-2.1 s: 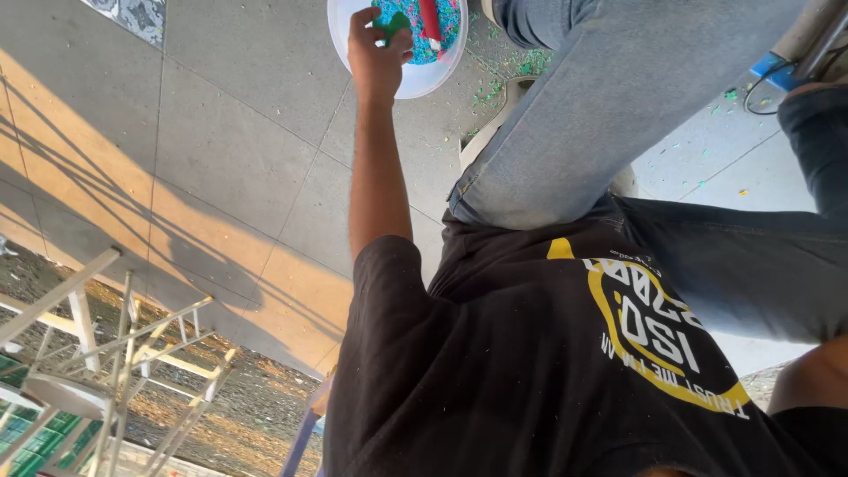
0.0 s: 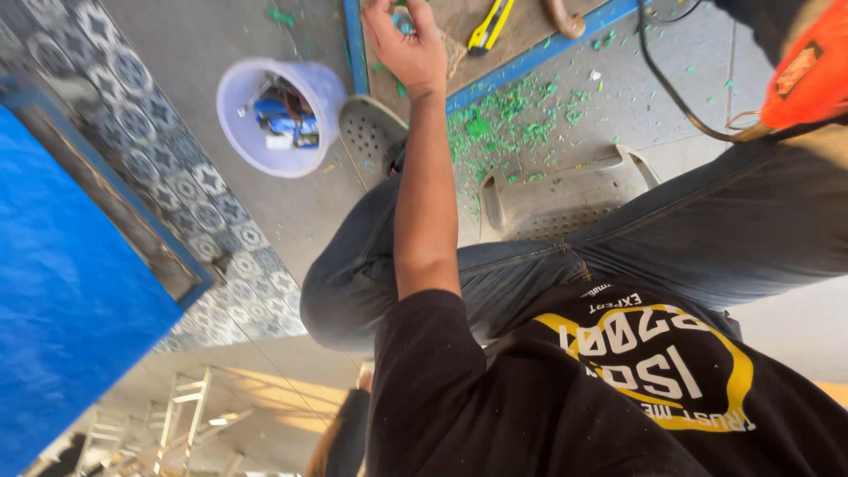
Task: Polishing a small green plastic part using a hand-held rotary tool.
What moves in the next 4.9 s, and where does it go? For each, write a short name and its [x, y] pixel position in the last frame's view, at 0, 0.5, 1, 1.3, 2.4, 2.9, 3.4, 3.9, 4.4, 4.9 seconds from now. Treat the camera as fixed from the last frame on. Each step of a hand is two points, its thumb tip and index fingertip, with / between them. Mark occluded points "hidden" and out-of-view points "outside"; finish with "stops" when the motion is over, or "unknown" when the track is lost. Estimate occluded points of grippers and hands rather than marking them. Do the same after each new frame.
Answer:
red and black rotary tool: hidden [669, 43] [549, 46] [539, 40] [526, 30] [524, 38] [520, 33] [520, 40] [517, 32] [523, 28]
left hand: outside [450, 7]/outside [441, 11]/[426, 11] [445, 10]/[430, 3] stops

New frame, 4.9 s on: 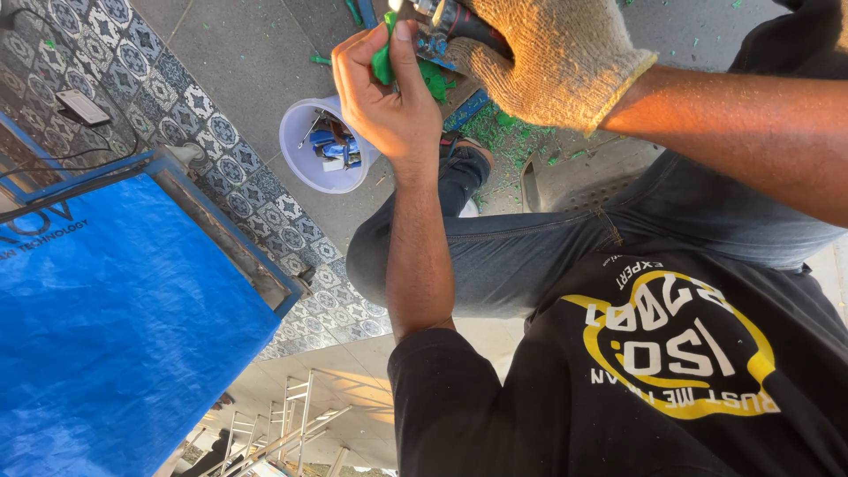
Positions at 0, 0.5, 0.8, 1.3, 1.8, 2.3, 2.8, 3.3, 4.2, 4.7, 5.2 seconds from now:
small green plastic part: [384, 56] [364, 56] [373, 55] [361, 64] [357, 64] [389, 54] [386, 56] [387, 54] [383, 54] [382, 53] [356, 63]
red and black rotary tool: [477, 29] [492, 39] [486, 43] [481, 42] [482, 40] [484, 44] [484, 49] [485, 44] [478, 48] [477, 46] [490, 33]
left hand: [398, 31]/[388, 32] [364, 42]/[368, 37] [374, 44]/[372, 36] [372, 43]/[375, 39] [374, 41]/[376, 42] [372, 45]/[375, 51] [369, 46]/[370, 58] [367, 45]/[369, 59] [364, 46]/[368, 57] [362, 46]/[369, 54] [366, 44]/[363, 37]
right hand: [470, 60]/[477, 24] [469, 69]/[476, 36] [469, 77]/[473, 41] [469, 70]/[469, 43] [469, 66]/[476, 41] [466, 74]/[483, 46] [471, 78]/[492, 50] [468, 77]/[494, 49] [464, 74]/[485, 46] [468, 77]/[490, 53] [475, 60]/[497, 45]

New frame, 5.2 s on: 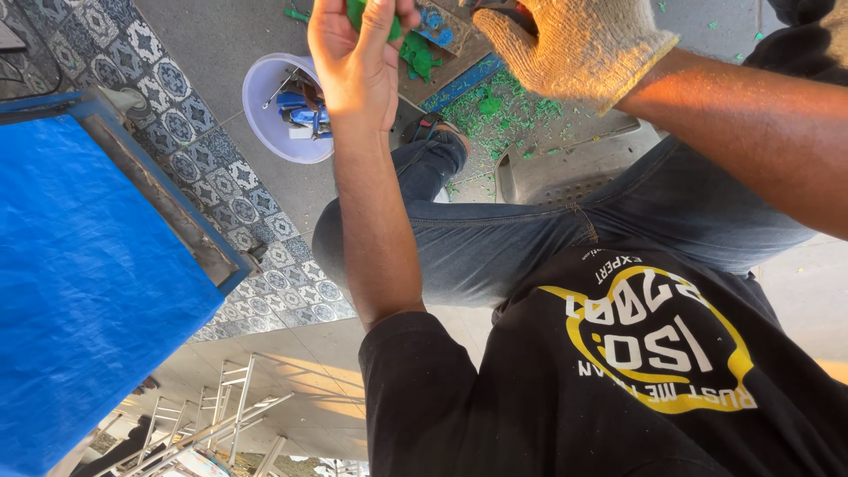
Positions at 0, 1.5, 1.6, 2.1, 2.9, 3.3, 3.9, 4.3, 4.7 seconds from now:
red and black rotary tool: [510, 9] [499, 12] [500, 8] [500, 19] [498, 28] [497, 23] [495, 22] stops
left hand: outside outside outside [380, 6]/outside stops
right hand: [492, 36]/[514, 24] [491, 48]/[496, 14] [488, 53]/[495, 17] [489, 55]/[505, 25] [484, 57]/[487, 18] [482, 57]/[483, 22] [484, 58]/[469, 12] [479, 58]/[482, 20] [477, 57]/[477, 26]

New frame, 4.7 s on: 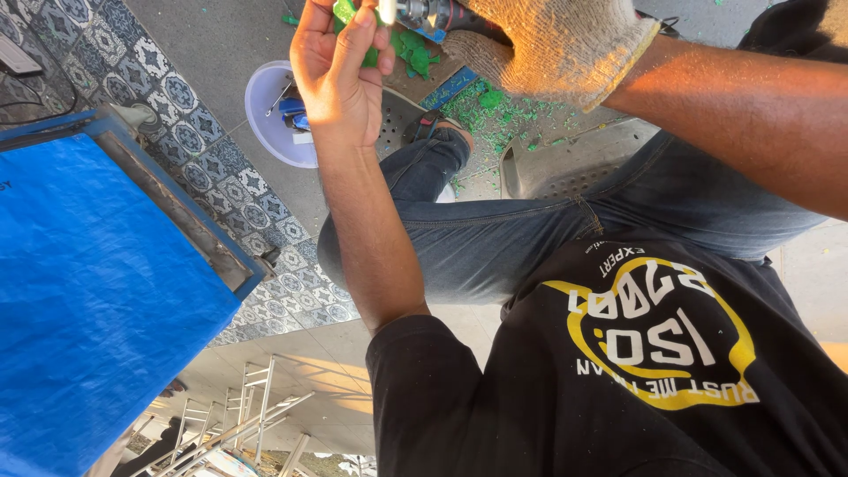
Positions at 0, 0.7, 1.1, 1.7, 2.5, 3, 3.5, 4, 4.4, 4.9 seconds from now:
small green plastic part: [355, 25] [352, 23] [350, 22] [351, 26] [347, 26] [349, 31] [352, 52] [348, 48] [357, 39] [353, 33]
red and black rotary tool: [474, 23] [477, 19] [471, 10] [468, 15] [466, 13] [482, 23] [497, 35] [487, 37] [487, 37] [493, 26]
left hand: [364, 16]/[355, 1] [355, 11]/outside [362, 11]/outside [367, 10]/outside [370, 10]/outside [376, 11]/[361, 2] [380, 21]/[381, 33] [380, 19]/[379, 28] [387, 19]/[373, 14] [382, 20]/outside
right hand: [463, 55]/[461, 24] [451, 43]/outside [458, 44]/[468, 12] [456, 50]/[465, 16] [458, 48]/[464, 10] [481, 62]/[471, 39] [481, 57]/[478, 43] [489, 71]/[482, 41] [478, 72]/[472, 37] [494, 88]/[477, 47]

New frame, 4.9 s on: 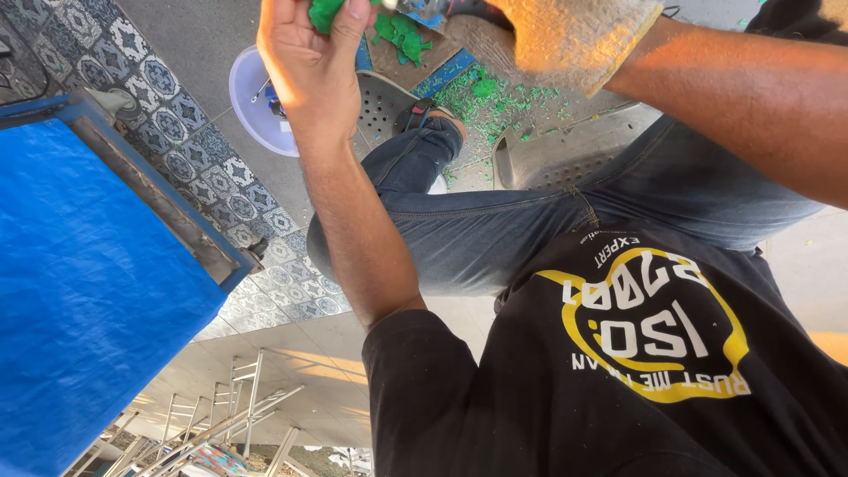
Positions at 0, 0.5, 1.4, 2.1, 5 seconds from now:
red and black rotary tool: [477, 9] [478, 4] [466, 13] [470, 8] [515, 25]
left hand: [361, 0]/outside [367, 1]/outside [345, 7]/outside [357, 2]/outside unknown
right hand: [478, 74]/[460, 32] [473, 64]/[453, 32] [456, 46]/[464, 25] [460, 56]/[445, 21] [488, 50]/[515, 33]

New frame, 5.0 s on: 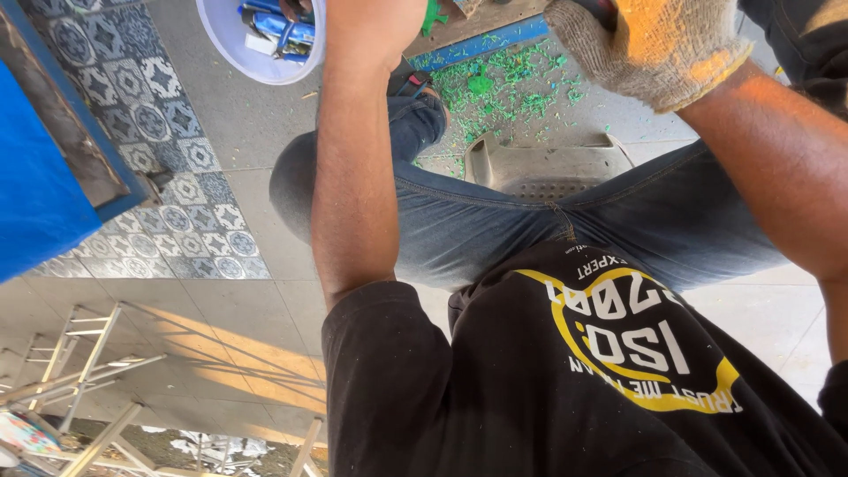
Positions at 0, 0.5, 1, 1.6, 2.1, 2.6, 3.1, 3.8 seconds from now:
small green plastic part: hidden hidden hidden outside outside outside [455, 3] [452, 10]
red and black rotary tool: [594, 11] [573, 9] [566, 12] [551, 18] [573, 9] [575, 9] [567, 34] [563, 41]
right hand: [561, 25]/[588, 20] [547, 35]/[559, 12] [548, 43]/[556, 20] [535, 58]/[545, 27] [544, 46]/[550, 20] [553, 64]/[559, 28] [544, 73]/[553, 17] [532, 80]/[533, 31]

